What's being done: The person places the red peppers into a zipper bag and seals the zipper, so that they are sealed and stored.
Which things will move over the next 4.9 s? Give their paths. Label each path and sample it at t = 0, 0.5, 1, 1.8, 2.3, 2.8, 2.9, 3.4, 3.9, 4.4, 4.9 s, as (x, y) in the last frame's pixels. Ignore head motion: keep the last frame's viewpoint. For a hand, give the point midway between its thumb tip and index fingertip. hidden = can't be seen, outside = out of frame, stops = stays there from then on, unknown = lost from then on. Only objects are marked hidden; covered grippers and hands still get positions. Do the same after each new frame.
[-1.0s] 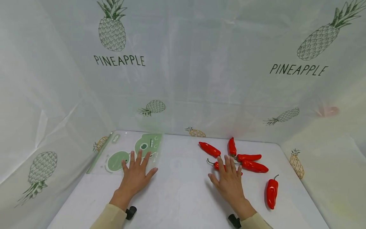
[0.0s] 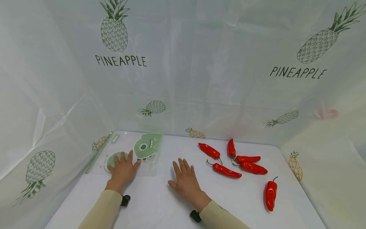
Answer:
clear zipper bag with green dinosaur print: (128, 153) (133, 153) (149, 157) (160, 165) (171, 174) (170, 174) (170, 174) (170, 175) (170, 177) (166, 177) (164, 179)
left hand: (134, 158) (143, 164) (156, 172) (156, 182) (150, 184) (162, 188) (168, 192) (177, 203) (160, 197) (147, 193) (142, 187)
right hand: (171, 175) (165, 178) (166, 177) (167, 199) (156, 222) (176, 188) (181, 182) (185, 178) (184, 189) (173, 208) (165, 216)

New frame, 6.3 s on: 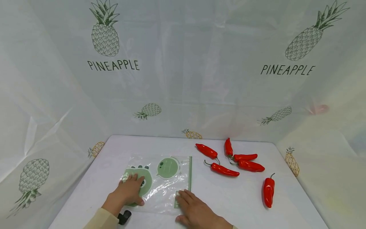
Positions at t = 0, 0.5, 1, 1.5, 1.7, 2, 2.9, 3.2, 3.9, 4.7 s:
plump red pepper: (268, 191) (268, 191) (268, 191) (268, 191) (268, 191) (268, 191) (268, 191) (267, 191) (262, 191) (261, 186)
left hand: (142, 193) (146, 189) (183, 180) (191, 181) (190, 181) (188, 181) (183, 184) stops
right hand: (175, 213) (190, 200) (201, 193) (226, 184) (238, 181) (249, 180) (277, 184) (277, 185) (269, 187) (267, 180)

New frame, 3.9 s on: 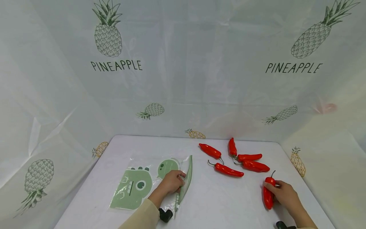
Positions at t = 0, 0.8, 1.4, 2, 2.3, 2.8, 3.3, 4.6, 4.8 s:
clear zipper bag with green dinosaur print: (154, 183) (155, 183) (157, 182) (158, 180) (158, 179) (157, 178) (158, 178) (161, 179) (163, 179)
plump red pepper: (268, 192) (267, 188) (267, 187) (267, 187) (267, 187) (265, 184) (256, 179) (212, 168) (204, 167)
left hand: (185, 184) (185, 184) (186, 181) (188, 179) (186, 175) (183, 171) (184, 171) (190, 174) (191, 174)
right hand: (274, 188) (272, 181) (272, 180) (272, 180) (272, 180) (270, 176) (261, 171) (214, 160) (206, 159)

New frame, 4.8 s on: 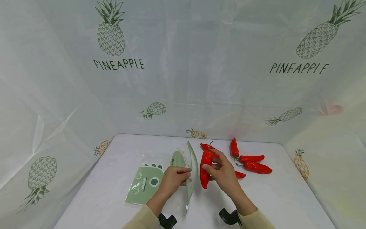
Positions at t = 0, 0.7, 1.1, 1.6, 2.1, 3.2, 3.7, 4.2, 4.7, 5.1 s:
clear zipper bag with green dinosaur print: (164, 178) (165, 179) (169, 173) (171, 169) (173, 176) (169, 182) (168, 181) (166, 179) stops
plump red pepper: (205, 169) (196, 173) (196, 178) (197, 179) (196, 173) (195, 174) (179, 185) (175, 185) stops
left hand: (192, 174) (190, 174) (186, 167) (187, 169) (192, 180) (190, 172) (186, 167) stops
right hand: (208, 160) (198, 166) (195, 171) (196, 172) (196, 163) (194, 167) (194, 168) (199, 164) (208, 165) (219, 166)

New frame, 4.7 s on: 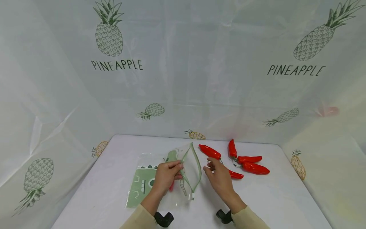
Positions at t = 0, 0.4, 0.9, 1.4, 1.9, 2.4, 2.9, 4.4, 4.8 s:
plump red pepper: (172, 184) (172, 185) (171, 186) (169, 186) (168, 186) (167, 186) (166, 186) stops
long red pepper with curved stem: (232, 174) (232, 174) (232, 174) (232, 174) (232, 174) (224, 172) (221, 176) (218, 172) (216, 170)
right hand: (206, 166) (218, 167) (232, 166) (231, 166) (227, 167) (226, 170) (223, 171) (222, 166) (220, 164)

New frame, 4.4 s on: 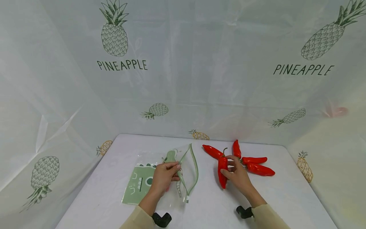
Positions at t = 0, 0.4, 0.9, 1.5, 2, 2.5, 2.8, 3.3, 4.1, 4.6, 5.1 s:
clear zipper bag with green dinosaur print: (160, 177) (160, 177) (160, 177) (162, 177) (166, 178) (168, 178) (170, 179) (172, 180) (170, 179) stops
plump red pepper: (168, 187) (168, 187) (168, 187) (171, 187) (173, 187) (176, 185) (177, 185) (178, 189) (174, 188) stops
long red pepper with curved stem: (222, 172) (220, 171) (216, 171) (208, 170) (198, 168) (192, 172) (191, 173) (195, 173) (182, 185) (180, 185) (179, 185)
left hand: (181, 166) (181, 167) (182, 167) (183, 167) (187, 167) (187, 163) (186, 161) (192, 166) (186, 162) stops
right hand: (226, 166) (224, 165) (220, 164) (212, 162) (201, 162) (192, 169) (190, 172) (192, 168) (192, 165) (193, 161) (202, 154)

